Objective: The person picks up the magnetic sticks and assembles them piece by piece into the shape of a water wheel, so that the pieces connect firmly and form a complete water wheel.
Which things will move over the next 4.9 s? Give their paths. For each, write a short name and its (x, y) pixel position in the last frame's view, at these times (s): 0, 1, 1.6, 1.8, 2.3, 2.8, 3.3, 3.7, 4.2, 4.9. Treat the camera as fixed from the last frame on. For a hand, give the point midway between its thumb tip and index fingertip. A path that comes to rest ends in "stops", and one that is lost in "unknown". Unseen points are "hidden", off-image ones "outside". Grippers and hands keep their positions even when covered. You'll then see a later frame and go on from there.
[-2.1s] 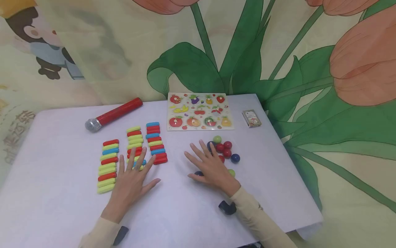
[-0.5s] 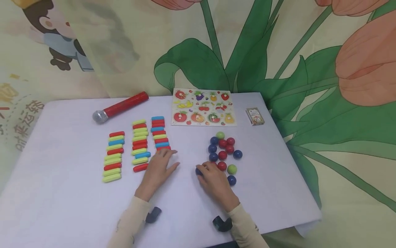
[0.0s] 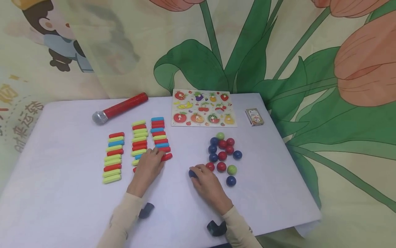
dark blue magnetic ball: (192, 173) (182, 175) (191, 175) (192, 175) (185, 172) stops
red magnetic stick: (166, 157) (174, 180) (180, 181) (180, 181) (180, 184) (180, 185) (180, 186) (185, 186) (187, 186) (191, 178)
red magnetic stick: (164, 149) (164, 149) (166, 150) (166, 152) (168, 176) (172, 177) (171, 178) (174, 181) (176, 182) (180, 184)
light blue magnetic stick: (162, 145) (162, 145) (162, 145) (162, 145) (162, 145) (162, 145) (163, 146) (167, 152) (168, 171) (173, 175)
left hand: (165, 162) (176, 174) (167, 153) (166, 155) (170, 177) (172, 176) (160, 150) (164, 154) (166, 175) (168, 167)
right hand: (190, 174) (179, 176) (188, 177) (189, 176) (183, 174) stops

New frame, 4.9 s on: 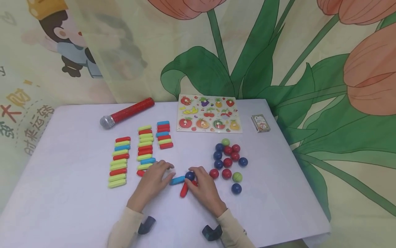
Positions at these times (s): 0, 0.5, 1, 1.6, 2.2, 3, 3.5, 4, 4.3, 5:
dark blue magnetic ball: (190, 176) (190, 179) (188, 178) (186, 179) (186, 178) (182, 177) stops
red magnetic stick: (195, 183) (196, 185) (196, 183) (193, 181) (193, 176) (192, 170) (189, 167) (186, 165) (185, 165) (178, 165)
red magnetic stick: (184, 189) (188, 194) (191, 194) (191, 188) (191, 182) hidden hidden (189, 174) (189, 174) (189, 167)
light blue magnetic stick: (178, 180) (179, 187) (180, 189) (179, 191) (180, 191) (185, 193) (187, 189) (190, 182) stops
red magnetic stick: (166, 145) (170, 148) (171, 174) (174, 181) (174, 181) (176, 189) (179, 190) (183, 190) (184, 191) (186, 188)
red magnetic stick: (140, 173) (140, 173) (140, 173) (140, 173) (145, 176) (167, 180) (170, 181) (171, 185) (172, 185) (178, 190)
lime green magnetic stick: (144, 167) (144, 167) (144, 167) (144, 167) (144, 167) (144, 167) (144, 167) (146, 168) (146, 168) (167, 179)
left hand: (173, 172) (167, 151) (168, 176) (168, 183) (144, 177) (168, 182) (172, 183) (146, 169) (146, 170) (168, 181)

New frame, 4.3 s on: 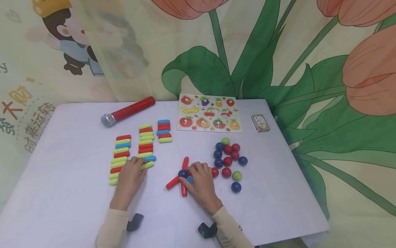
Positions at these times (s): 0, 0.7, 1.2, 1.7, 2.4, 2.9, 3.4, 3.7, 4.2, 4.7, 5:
red magnetic stick: (185, 163) (178, 163) (178, 164) (180, 164) (183, 163) (183, 164) (181, 166) (181, 165) (187, 174) (191, 176) (190, 176)
red magnetic stick: (189, 172) (190, 165) (188, 165) (189, 164) (189, 175) (187, 176) (187, 177) (188, 176) (184, 187) stops
light blue magnetic stick: (190, 180) (190, 178) (192, 176) (195, 176) (186, 189) (182, 191) (181, 189) (181, 189) (171, 195) stops
red magnetic stick: (184, 189) (186, 186) (188, 185) (191, 185) (174, 194) (169, 197) (171, 193) (171, 194) hidden hidden hidden
red magnetic stick: (173, 183) (178, 187) (179, 188) (179, 190) hidden hidden hidden hidden hidden (163, 168) (165, 167)
lime green magnetic stick: (147, 165) (168, 176) (169, 176) (167, 172) (163, 167) (163, 164) (166, 163) (168, 162) (171, 161) (180, 161) (180, 162)
red magnetic ball: (215, 172) (215, 172) (215, 172) (212, 174) (201, 174) (198, 176) (199, 176) (198, 175) (193, 194) (192, 198) (191, 198)
red magnetic ball: (226, 172) (226, 172) (226, 172) (226, 172) (226, 172) (226, 172) (225, 171) (224, 170) (208, 174) (201, 174) (201, 175)
left hand: (146, 168) (168, 179) (170, 178) (187, 167) (188, 177) (187, 178) (178, 171) (179, 173) (184, 177) (188, 178) (183, 175)
right hand: (182, 175) (182, 176) (188, 173) (209, 175) (199, 174) (197, 176) (218, 171) (220, 171) (205, 176) (198, 176) (202, 172)

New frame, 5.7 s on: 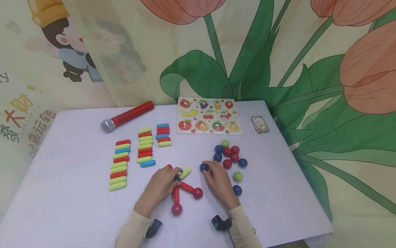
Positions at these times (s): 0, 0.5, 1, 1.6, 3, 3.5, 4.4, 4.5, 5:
dark blue magnetic ball: (177, 179) (177, 178) (177, 178) (177, 178) hidden hidden (183, 179) (183, 180) (185, 184)
red magnetic stick: (176, 195) hidden hidden hidden (161, 178) (162, 178) (172, 172) (173, 171) (179, 168)
light blue magnetic stick: hidden hidden hidden hidden (173, 164) (174, 164) (181, 168) (183, 168) (193, 175)
red magnetic stick: hidden hidden hidden hidden (186, 164) (186, 164) (189, 172) (191, 174) (196, 185)
red magnetic stick: (170, 167) (179, 165) (180, 165) (180, 167) (193, 176) (193, 177) (193, 182) (193, 184) (192, 195)
lime green magnetic stick: (184, 174) (189, 177) (190, 178) (190, 178) (186, 193) (187, 194) (183, 195) (180, 195) hidden
red magnetic ball: (177, 209) (164, 206) (165, 205) (164, 204) (155, 178) (155, 177) (158, 170) (162, 167) (177, 161)
red magnetic ball: (197, 193) (188, 204) (189, 203) (188, 203) hidden hidden hidden (153, 190) (159, 177)
dark blue magnetic ball: (204, 167) (204, 175) (202, 177) (201, 176) (194, 202) (193, 203) (185, 208) (181, 209) (171, 208)
lime green magnetic ball: (238, 177) (238, 177) (238, 177) (237, 174) (207, 174) (203, 175) (204, 184) (205, 187) (200, 206)
dark blue magnetic ball: (237, 190) (237, 190) (237, 190) (237, 190) (237, 190) (237, 190) (224, 181) (221, 180) (214, 174)
left hand: (180, 180) (187, 179) (183, 177) (178, 180) (192, 179) (193, 180) (183, 182) (184, 183) (187, 188)
right hand: (202, 168) (201, 175) (210, 172) (235, 173) (204, 174) (203, 176) (219, 181) (216, 180) (209, 175)

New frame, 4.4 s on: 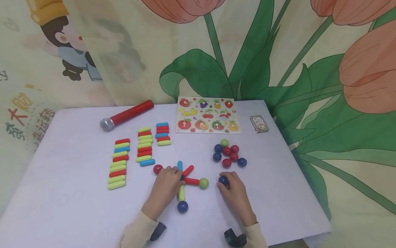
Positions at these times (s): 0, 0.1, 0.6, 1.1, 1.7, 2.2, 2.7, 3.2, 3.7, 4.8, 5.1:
red magnetic stick: hidden hidden hidden hidden (170, 177) (171, 177) (171, 174) (171, 172) (173, 166) stops
red magnetic stick: (172, 171) (173, 170) (179, 167) (180, 166) (180, 167) (180, 166) (181, 167) (182, 167) (185, 162) (185, 162) (184, 168)
light blue magnetic stick: (180, 167) (183, 167) (193, 174) (197, 173) (196, 171) (197, 170) (193, 174) (194, 175) (194, 178) (197, 175) (193, 176)
red magnetic stick: (188, 171) (190, 173) (195, 184) (198, 186) (199, 181) (199, 182) (196, 183) (196, 184) (194, 189) stops
red magnetic stick: (192, 181) (192, 183) (192, 193) (193, 197) (195, 196) (195, 196) (193, 193) (190, 192) (186, 196) stops
red magnetic ball: (158, 169) (161, 166) (177, 160) (179, 160) (179, 160) (178, 159) (178, 159) (181, 158) (185, 157) stops
red magnetic ball: hidden (152, 189) (159, 176) (161, 174) (161, 174) (162, 175) (161, 173) (164, 169) (168, 162) stops
dark blue magnetic ball: (183, 206) (178, 207) (166, 208) hidden hidden hidden hidden hidden (157, 188) stops
lime green magnetic ball: (204, 183) (204, 186) (199, 205) (198, 206) (200, 204) (200, 204) (200, 203) (196, 204) (188, 207) stops
dark blue magnetic ball: (223, 180) (220, 179) (213, 174) (212, 176) (210, 180) (208, 183) (208, 183) (207, 187) (203, 193) stops
red magnetic ball: (226, 163) (226, 163) (226, 163) (226, 163) (226, 163) (226, 163) (224, 164) (214, 171) (210, 174) (205, 173) (205, 173)
left hand: (182, 181) (183, 182) (186, 187) (197, 184) (199, 183) (198, 183) (186, 183) (186, 183) (193, 178) (197, 177) (183, 174)
right hand: (218, 180) (215, 179) (208, 174) (209, 177) (208, 181) (209, 179) (221, 166) (212, 172) (208, 175) (203, 174) (204, 174)

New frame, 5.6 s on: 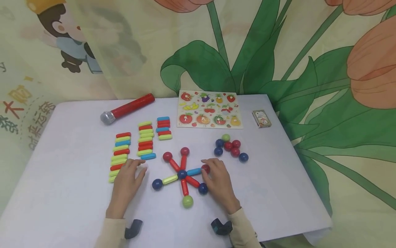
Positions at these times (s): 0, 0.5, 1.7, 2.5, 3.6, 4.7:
red magnetic stick: (174, 165) (174, 165) (174, 165) (174, 165) (174, 165) (172, 178)
red magnetic stick: (185, 187) (185, 187) (185, 187) (185, 187) (185, 187) (191, 195)
lime green magnetic stick: (170, 180) (170, 180) (170, 180) (170, 180) (170, 180) (176, 190)
red magnetic ball: (185, 152) (185, 152) (185, 152) (185, 152) (185, 152) (178, 158)
red magnetic ball: (168, 157) (168, 157) (168, 157) (168, 157) (168, 157) (160, 177)
dark blue magnetic ball: (157, 184) (157, 184) (157, 184) (157, 184) (157, 184) (166, 202)
lime green magnetic ball: (187, 201) (187, 201) (187, 201) (187, 201) (187, 201) (196, 206)
light blue magnetic stick: (148, 156) (149, 158) (173, 158) (177, 159) (176, 160) (168, 168)
lime green magnetic stick: (165, 137) (165, 137) (165, 137) (165, 137) (165, 137) (182, 148)
left hand: (145, 167) (146, 161) (171, 160) (172, 161) (144, 154) (179, 150)
right hand: (200, 168) (179, 179) (180, 183) stops

